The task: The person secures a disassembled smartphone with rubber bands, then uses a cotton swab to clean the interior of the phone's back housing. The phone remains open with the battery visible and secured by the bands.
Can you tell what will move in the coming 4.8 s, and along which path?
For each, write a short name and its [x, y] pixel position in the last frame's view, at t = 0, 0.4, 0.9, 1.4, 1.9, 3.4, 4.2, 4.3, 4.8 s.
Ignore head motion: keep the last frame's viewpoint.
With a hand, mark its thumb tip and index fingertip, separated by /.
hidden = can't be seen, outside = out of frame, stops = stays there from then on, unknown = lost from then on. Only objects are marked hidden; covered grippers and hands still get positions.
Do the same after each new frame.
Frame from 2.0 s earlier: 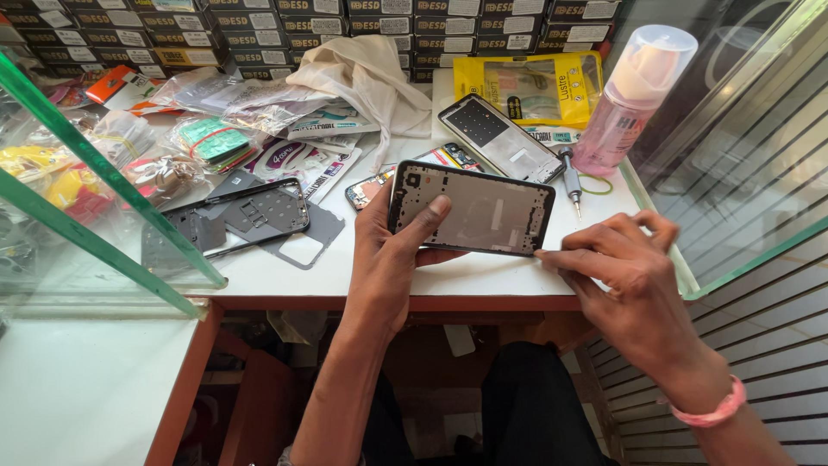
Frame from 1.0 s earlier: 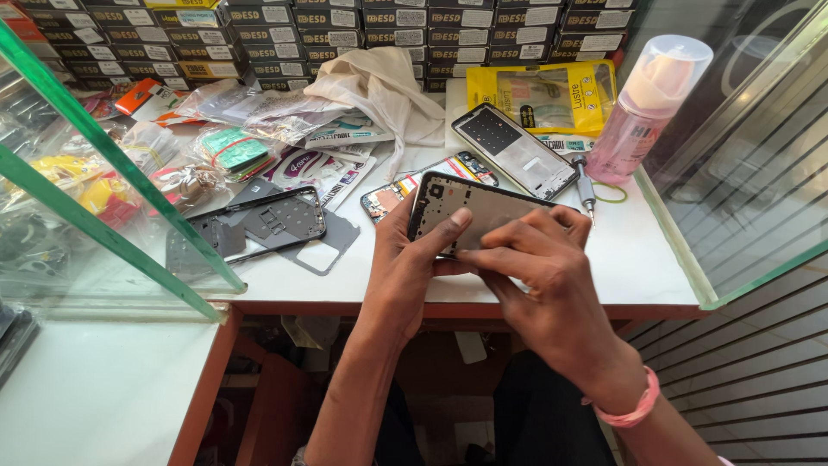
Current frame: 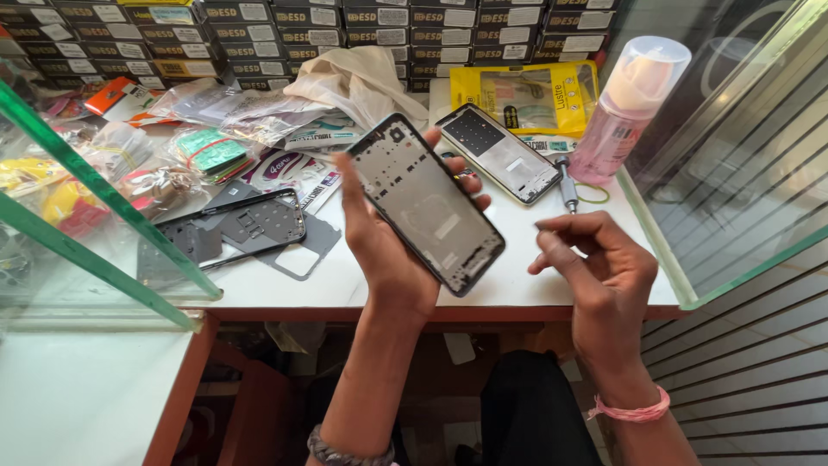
black phone frame with silver plate: [423, 205] [435, 228] [444, 227] [445, 228] [443, 228] [438, 224] stops
left hand: [335, 166]/[432, 141] [352, 161]/[467, 167] [362, 159]/[490, 168] [364, 161]/[488, 167] [364, 159]/[490, 172] [353, 162]/[478, 169] [349, 164]/[473, 170] [345, 165]/[466, 170] [353, 167]/[475, 178]
right hand: [546, 239]/[543, 229] [505, 278]/[497, 259] [521, 318]/[500, 299] [521, 319]/[500, 298] [491, 334]/[467, 312] [466, 328]/[447, 307] [452, 333]/[443, 312] [448, 334]/[444, 310] [431, 304]/[430, 282]

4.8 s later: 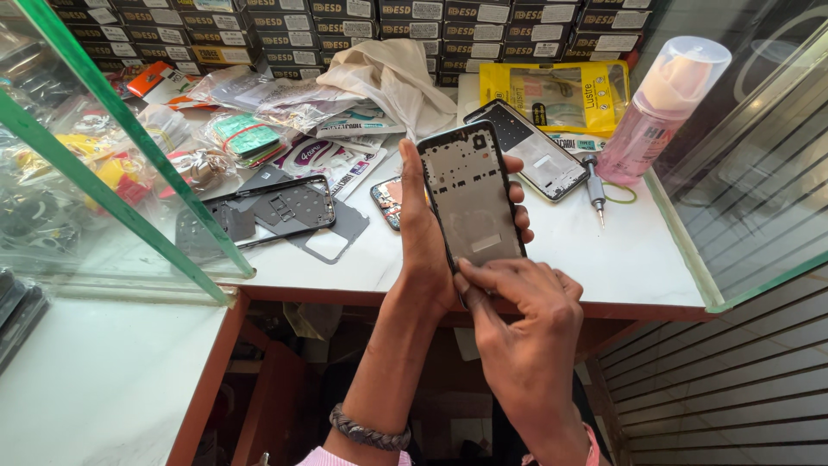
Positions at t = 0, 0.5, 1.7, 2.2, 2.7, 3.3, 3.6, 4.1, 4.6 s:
left hand: [395, 148]/[514, 164] [394, 153]/[510, 161] [397, 156]/[498, 157] [398, 155]/[521, 159] [396, 149]/[514, 156] [405, 151]/[516, 161] [403, 151]/[515, 161] [399, 150]/[514, 159] [396, 151]/[506, 162]
right hand: [464, 288]/[464, 266] [455, 253]/[455, 235] [425, 171]/[433, 153] [490, 186]/[497, 156] [558, 286]/[560, 266] [553, 277]/[549, 262] [555, 279]/[552, 262] [552, 278]/[550, 263] [542, 279]/[549, 263]

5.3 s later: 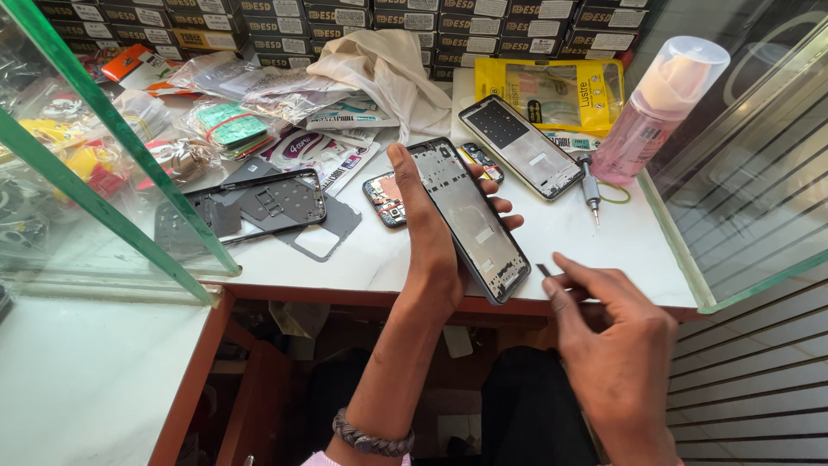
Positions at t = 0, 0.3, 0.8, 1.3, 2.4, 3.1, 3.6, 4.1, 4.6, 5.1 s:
small thin metal blade: [543, 271] [536, 267] [534, 267] [531, 264] [516, 236] [520, 247] [522, 253] [525, 263] [528, 269] [526, 277]
left hand: [388, 157]/[475, 173] [387, 156]/[474, 175] [388, 156]/[473, 176] [385, 156]/[472, 179] [383, 159]/[470, 180] [387, 160]/[475, 181] [385, 162]/[472, 179] [390, 158]/[478, 180] [387, 160]/[479, 179] [390, 167]/[495, 180]
right hand: [550, 284]/[554, 256] [549, 278]/[550, 263] [544, 279]/[545, 262] [538, 272]/[541, 257] [524, 247]/[530, 237] [529, 257]/[531, 242] [535, 265]/[533, 244] [544, 277]/[537, 254] [547, 281]/[535, 257] [548, 290]/[540, 268]

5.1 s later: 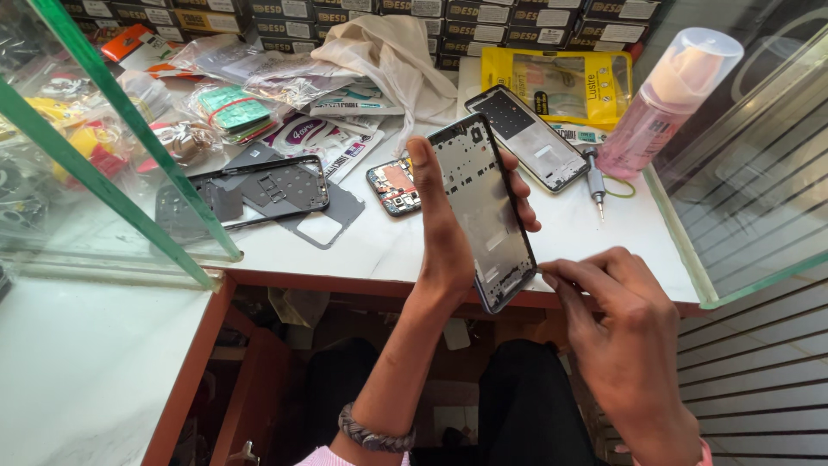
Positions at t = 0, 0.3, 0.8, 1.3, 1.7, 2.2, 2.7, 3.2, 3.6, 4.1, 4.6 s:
small thin metal blade: [537, 271] [529, 285] [504, 297] [503, 298] [502, 298] [505, 299] [503, 302] [538, 290] [528, 290] stops
left hand: [405, 155]/[509, 172] [410, 150]/[517, 169] [420, 139]/[526, 166] [417, 142]/[524, 168] [414, 143]/[520, 168] [415, 142]/[520, 169] [413, 145]/[518, 170] [411, 149]/[516, 167] [406, 151]/[513, 165] [405, 157]/[506, 166] [403, 160]/[507, 166]
right hand: [559, 284]/[552, 261] [556, 301]/[543, 275] [533, 307]/[521, 282] [513, 326]/[504, 296] [526, 315]/[518, 285] [530, 315]/[521, 288] [537, 315]/[525, 290] [552, 302]/[553, 276] [535, 308]/[543, 285] stops

